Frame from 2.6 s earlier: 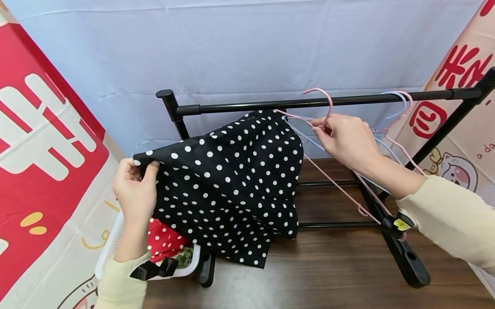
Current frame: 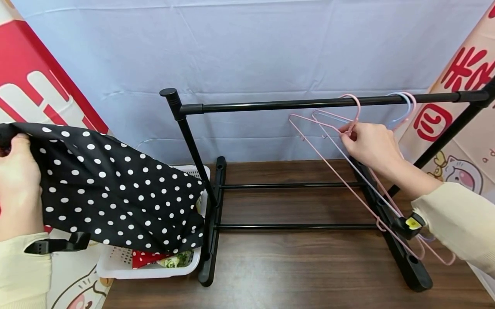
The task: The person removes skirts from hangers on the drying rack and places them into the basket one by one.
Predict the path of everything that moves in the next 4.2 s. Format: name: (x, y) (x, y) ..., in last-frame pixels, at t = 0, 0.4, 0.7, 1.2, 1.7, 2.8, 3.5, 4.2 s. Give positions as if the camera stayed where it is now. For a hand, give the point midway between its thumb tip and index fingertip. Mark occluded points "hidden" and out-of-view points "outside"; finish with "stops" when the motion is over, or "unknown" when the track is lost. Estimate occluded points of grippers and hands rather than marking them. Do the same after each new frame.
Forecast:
black polka dot skirt: hidden hidden (130, 193) (137, 199) (149, 206) (158, 210) stops

